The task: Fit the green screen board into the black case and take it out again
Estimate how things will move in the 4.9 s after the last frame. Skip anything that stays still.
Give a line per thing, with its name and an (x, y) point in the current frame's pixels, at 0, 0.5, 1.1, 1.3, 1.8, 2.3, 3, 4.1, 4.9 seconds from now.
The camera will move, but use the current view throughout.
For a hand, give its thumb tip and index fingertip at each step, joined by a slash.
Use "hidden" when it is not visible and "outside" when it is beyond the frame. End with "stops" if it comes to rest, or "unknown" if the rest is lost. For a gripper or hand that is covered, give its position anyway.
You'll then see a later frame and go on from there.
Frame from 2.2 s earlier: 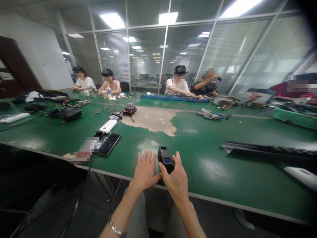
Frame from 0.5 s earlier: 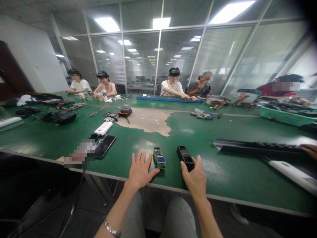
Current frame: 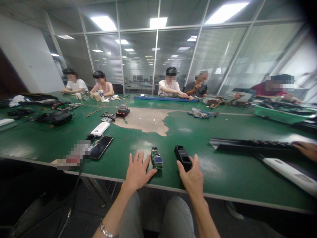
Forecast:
black plastic case: (183, 158) (182, 157) (159, 152) (157, 154) (157, 158) (158, 159) (165, 148) (177, 158) (176, 158)
right hand: (180, 161)/(197, 154) (180, 161)/(195, 154) (156, 156)/(171, 145) (155, 157)/(169, 146) (153, 162)/(169, 150) (153, 164)/(169, 153) (163, 153)/(179, 143) (174, 162)/(191, 154) (174, 161)/(190, 153)

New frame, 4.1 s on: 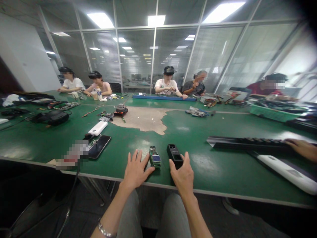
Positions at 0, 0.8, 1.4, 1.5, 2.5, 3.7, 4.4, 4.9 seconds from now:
black plastic case: (175, 156) (173, 156) (159, 150) (157, 153) (152, 159) (167, 151) (173, 157) (173, 157)
right hand: (172, 160)/(188, 152) (172, 159)/(188, 152) (157, 154)/(174, 144) (155, 154)/(172, 145) (149, 165)/(162, 154) (165, 155)/(180, 147) (170, 161)/(185, 154) (170, 161)/(186, 154)

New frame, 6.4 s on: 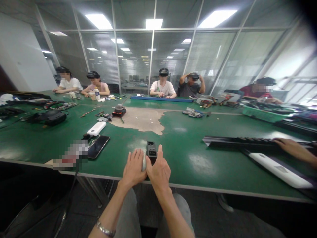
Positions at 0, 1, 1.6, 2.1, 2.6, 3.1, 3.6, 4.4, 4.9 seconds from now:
black plastic case: (152, 152) (152, 156) (151, 155) (151, 152) (173, 152) (175, 156) (175, 156) (153, 150) (150, 156)
right hand: (149, 156)/(163, 146) (147, 161)/(162, 151) (148, 157)/(161, 148) (149, 154)/(161, 145) (170, 154)/(185, 147) (171, 159)/(187, 152) (172, 160)/(188, 152) (151, 152)/(164, 142) (148, 161)/(160, 150)

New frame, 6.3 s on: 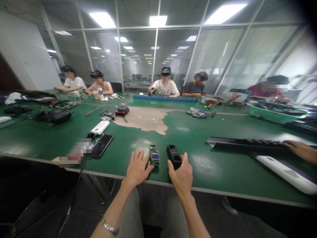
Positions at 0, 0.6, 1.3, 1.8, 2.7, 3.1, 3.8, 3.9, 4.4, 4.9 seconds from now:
black plastic case: (174, 156) (174, 157) (155, 152) (155, 156) (164, 146) (175, 155) (176, 157) (177, 157) (169, 153) (156, 153)
right hand: (171, 161)/(187, 153) (172, 159)/(186, 153) (152, 155)/(166, 145) (150, 160)/(165, 149) (163, 152)/(178, 143) (174, 158)/(190, 152) (172, 160)/(190, 153) (173, 160)/(190, 153) (168, 157)/(184, 148) (154, 155)/(169, 144)

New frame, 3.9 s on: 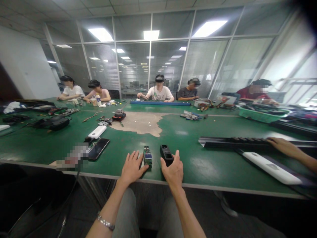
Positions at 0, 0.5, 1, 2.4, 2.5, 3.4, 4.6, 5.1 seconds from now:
black plastic case: (167, 155) (159, 151) (148, 151) (147, 155) (147, 155) (165, 154) (157, 149) (147, 150)
right hand: (164, 158)/(179, 150) (158, 154)/(173, 146) (146, 153)/(159, 143) (145, 159)/(155, 150) (145, 159)/(155, 149) (164, 158)/(176, 150) (157, 153)/(170, 145) (145, 153)/(157, 143)

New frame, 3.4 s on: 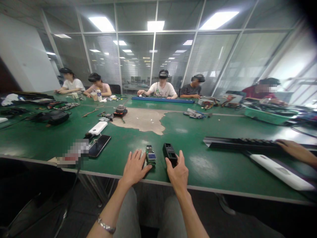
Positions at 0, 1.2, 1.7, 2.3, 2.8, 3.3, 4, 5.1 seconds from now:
black plastic case: (170, 155) (162, 149) (151, 150) (150, 155) (151, 151) (171, 155) (170, 157) (153, 148)
right hand: (169, 158)/(182, 151) (162, 154)/(176, 145) (149, 153)/(162, 143) (147, 160)/(160, 149) (148, 154)/(162, 144) (169, 158)/(183, 149) (166, 160)/(182, 150) (151, 150)/(166, 141)

